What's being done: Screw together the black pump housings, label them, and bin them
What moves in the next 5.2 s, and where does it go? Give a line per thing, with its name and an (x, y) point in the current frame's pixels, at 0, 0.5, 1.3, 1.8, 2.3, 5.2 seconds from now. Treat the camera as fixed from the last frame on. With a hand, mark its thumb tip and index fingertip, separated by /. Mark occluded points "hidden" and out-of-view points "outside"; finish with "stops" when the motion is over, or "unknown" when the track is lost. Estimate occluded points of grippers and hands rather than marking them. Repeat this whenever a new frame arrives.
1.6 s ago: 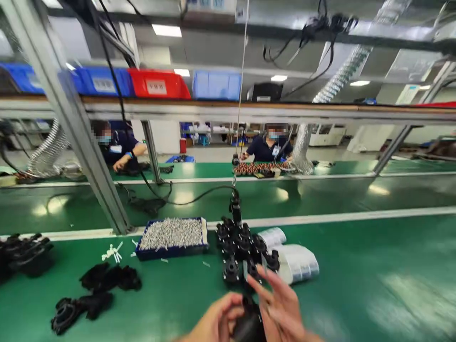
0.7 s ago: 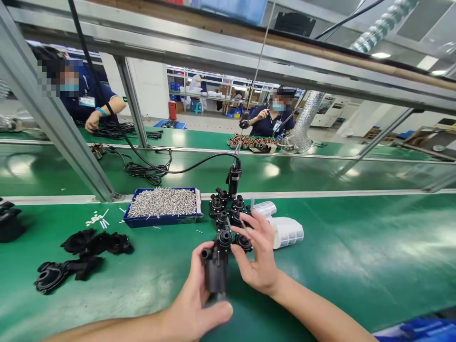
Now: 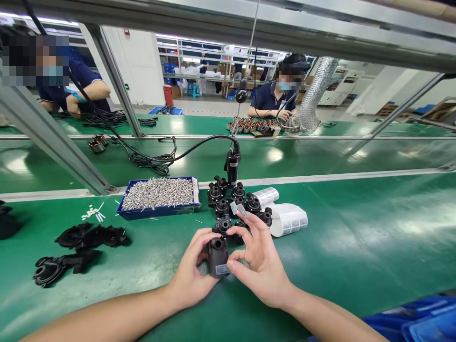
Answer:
black pump housing: (224, 226) (224, 226) (224, 226) (224, 226) (224, 226) (228, 254)
right hand: (232, 259)/(245, 215) (228, 257)/(243, 218) (231, 262)/(242, 231) (228, 263)/(240, 231) (232, 259)/(245, 218) (242, 230)/(246, 203)

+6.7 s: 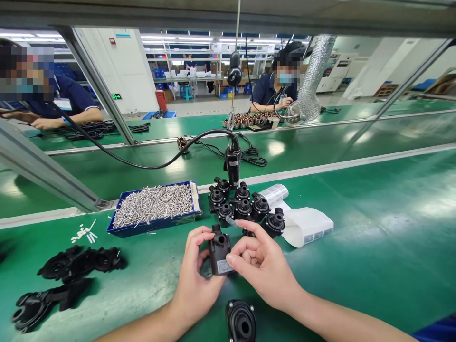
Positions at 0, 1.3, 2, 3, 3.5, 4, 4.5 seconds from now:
black pump housing: (220, 253) (216, 298) (218, 307) stops
black pump housing: (249, 233) (254, 236) (220, 245) (219, 243) (218, 243) (218, 243) (245, 257)
left hand: (226, 259)/(215, 241) (211, 275)/(235, 267) (225, 255)/(212, 228) (228, 253)/(209, 232) (229, 253)/(209, 232) (226, 252)/(207, 232) (213, 256)/(213, 232)
right hand: (227, 253)/(233, 224) (251, 230)/(254, 206) (239, 233)/(238, 235) (224, 251)/(227, 261) (224, 250)/(226, 260) (227, 249)/(235, 251) (240, 273)/(229, 245)

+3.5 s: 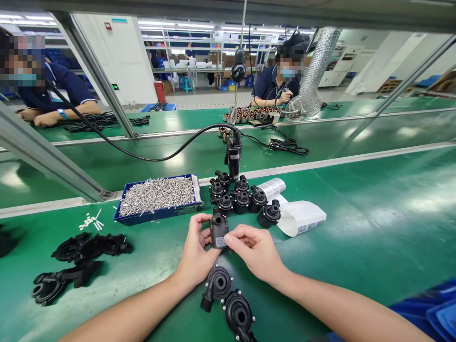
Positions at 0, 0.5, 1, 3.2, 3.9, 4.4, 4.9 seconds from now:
black pump housing: (219, 231) (219, 231) (243, 243) hidden hidden hidden hidden
white label roll strip: (296, 213) (296, 213) (296, 213) (296, 213) (291, 192) stops
left hand: (228, 240)/(210, 221) (226, 239)/(208, 221) (214, 242)/(214, 221) (265, 273)/(279, 274) (287, 185)/(294, 178) (289, 176)/(291, 178) (288, 176)/(286, 182)
right hand: (224, 236)/(226, 245) (227, 235)/(235, 238) (238, 258)/(229, 233) (353, 263)/(345, 224) (307, 177)/(304, 171) (306, 175)/(301, 176) (306, 172)/(301, 181)

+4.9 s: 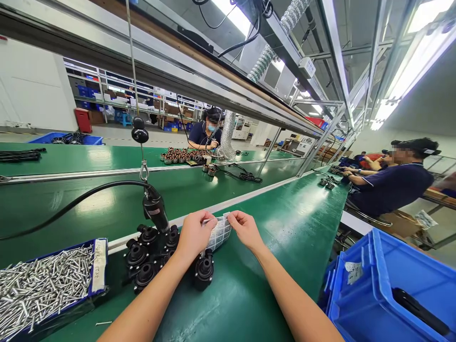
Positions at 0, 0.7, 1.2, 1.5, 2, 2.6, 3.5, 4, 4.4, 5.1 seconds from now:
black pump housing: (204, 270) (204, 270) (204, 270) (204, 270) (204, 270) (204, 270) (194, 341) (166, 334) (163, 327) (163, 326)
white label roll strip: (219, 232) (218, 233) (220, 233) (220, 233) (219, 236) (211, 231) (219, 249) stops
left hand: (215, 220)/(215, 225) (214, 220)/(218, 214) (216, 220)/(216, 222) (217, 219)/(214, 224) (222, 221)/(210, 233) (202, 228)/(203, 213) outside/(184, 313) outside/(158, 317) outside/(152, 311) (164, 341)/(151, 310)
right hand: (227, 214)/(227, 222) (226, 218)/(230, 206) (227, 219)/(233, 206) (226, 219)/(233, 207) (228, 223)/(242, 203) (217, 243)/(233, 220) (201, 297)/(208, 255) (191, 295)/(203, 257) (173, 329)/(183, 271) (168, 334)/(179, 273)

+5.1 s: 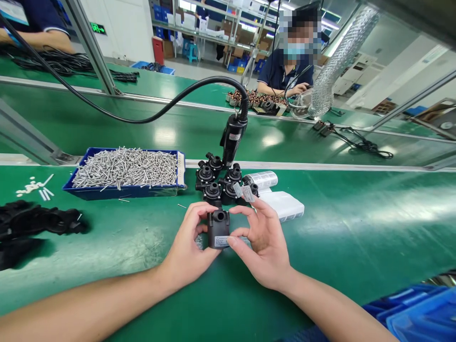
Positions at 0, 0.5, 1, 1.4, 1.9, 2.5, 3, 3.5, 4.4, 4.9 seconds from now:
black pump housing: (219, 229) (219, 228) (219, 228) (219, 226) (217, 227) (210, 231) (204, 226) (216, 243) (213, 229) (210, 232)
left hand: (224, 238)/(217, 214) (224, 237)/(219, 215) (226, 237)/(218, 217) (227, 237)/(218, 214) (224, 237)/(215, 212) (206, 237)/(214, 219) (208, 232)/(201, 218) (222, 253)/(214, 230) (225, 255)/(208, 215) (219, 251)/(205, 212)
right hand: (232, 235)/(249, 199) (233, 240)/(254, 210) (230, 238)/(255, 213) (231, 236)/(254, 211) (236, 228)/(251, 193) (224, 245)/(241, 206) (256, 215)/(285, 186) (240, 224)/(266, 203) (247, 223)/(260, 191) (235, 229)/(249, 192)

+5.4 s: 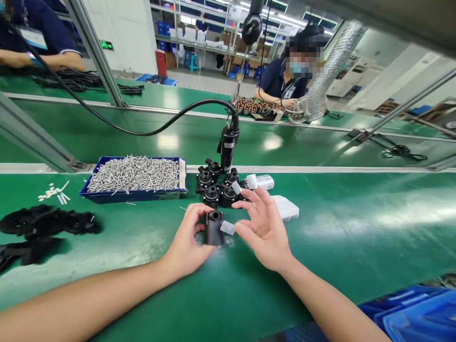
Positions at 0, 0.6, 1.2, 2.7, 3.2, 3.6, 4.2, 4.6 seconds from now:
black pump housing: (214, 228) (215, 229) (215, 230) hidden (229, 280) stops
black pump housing: (243, 192) (243, 192) (243, 192) (258, 195) (221, 234) (217, 225) stops
right hand: (237, 223)/(255, 187) (226, 232)/(237, 197) (226, 238)/(232, 217) (265, 195)/(289, 175) (238, 210)/(250, 187) (228, 224)/(233, 200) (225, 226)/(232, 203) (224, 224)/(233, 202)

